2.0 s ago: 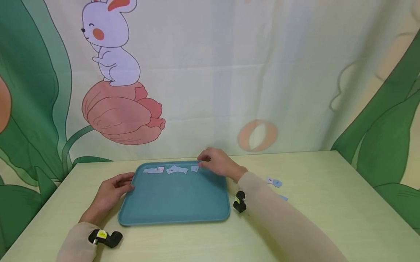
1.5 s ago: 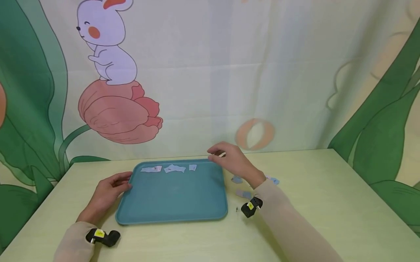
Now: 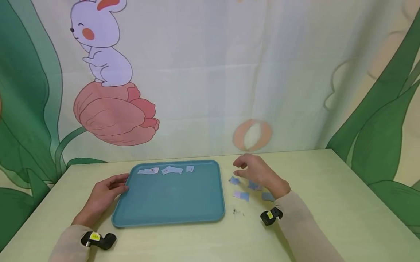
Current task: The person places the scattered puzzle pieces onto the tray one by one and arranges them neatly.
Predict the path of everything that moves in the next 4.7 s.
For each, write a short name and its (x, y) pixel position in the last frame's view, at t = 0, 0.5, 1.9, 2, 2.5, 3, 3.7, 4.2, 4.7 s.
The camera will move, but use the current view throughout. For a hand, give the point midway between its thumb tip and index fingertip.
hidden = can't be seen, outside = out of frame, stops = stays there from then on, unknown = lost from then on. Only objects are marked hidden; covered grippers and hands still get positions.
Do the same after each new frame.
small blue puzzle piece: (234, 180) (234, 180) (234, 179) (234, 179) (234, 178) (236, 177) (235, 176) (233, 173) (227, 169)
right hand: (233, 167) (234, 173) (234, 176) (234, 176) (234, 175) (235, 174) (235, 173) (232, 171) (225, 167)

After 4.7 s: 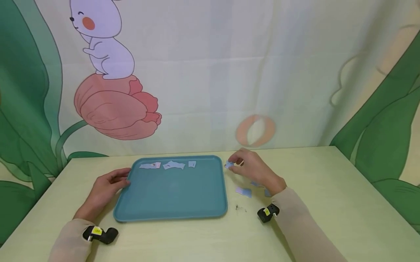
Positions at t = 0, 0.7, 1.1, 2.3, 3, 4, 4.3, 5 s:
small blue puzzle piece: (230, 165) (215, 165) (210, 164) (202, 164) stops
right hand: (228, 163) (215, 162) (210, 162) (203, 162) (203, 162) (220, 158) (226, 160) (236, 167)

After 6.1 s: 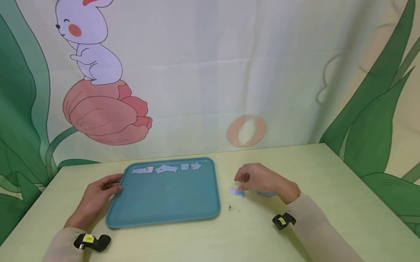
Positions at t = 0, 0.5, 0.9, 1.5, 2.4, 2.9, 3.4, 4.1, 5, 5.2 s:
rectangular pink and blue puzzle piece: (237, 192) (235, 191) (234, 192) (231, 189) (212, 181) (187, 177) (168, 172) (153, 177) (140, 181) (137, 181)
right hand: (235, 182) (235, 188) (235, 188) (232, 185) (215, 179) (191, 174) (174, 171) (160, 175) (148, 177) (145, 177)

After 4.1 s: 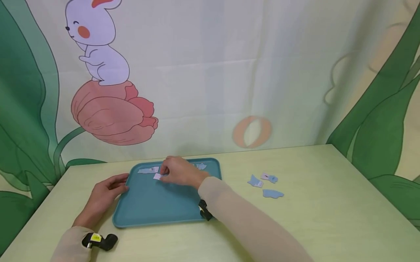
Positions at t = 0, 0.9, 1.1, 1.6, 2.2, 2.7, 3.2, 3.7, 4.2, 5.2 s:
rectangular pink and blue puzzle piece: (159, 177) (146, 181) (143, 181) (139, 182) (141, 181) stops
right hand: (165, 175) (153, 177) (150, 177) (147, 177) (149, 174) (163, 174) (186, 171) (210, 167) (233, 165) (249, 176)

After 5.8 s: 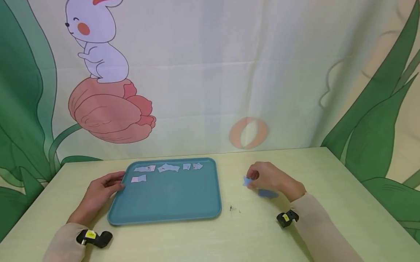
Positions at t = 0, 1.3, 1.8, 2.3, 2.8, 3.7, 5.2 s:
pointed blue puzzle piece with pink end: (248, 181) (243, 177) (236, 173) (216, 174) (191, 172) (162, 173) (156, 179)
right hand: (245, 179) (241, 173) (234, 172) (215, 173) (192, 170) (165, 171) (160, 176)

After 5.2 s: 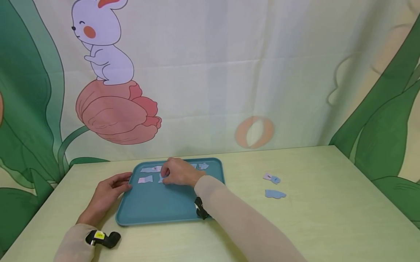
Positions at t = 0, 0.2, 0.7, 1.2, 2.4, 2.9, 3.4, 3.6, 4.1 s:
right hand: (166, 176) (167, 176) (170, 172) (184, 166) (233, 161) (244, 160) (256, 163) (260, 165) (265, 170)

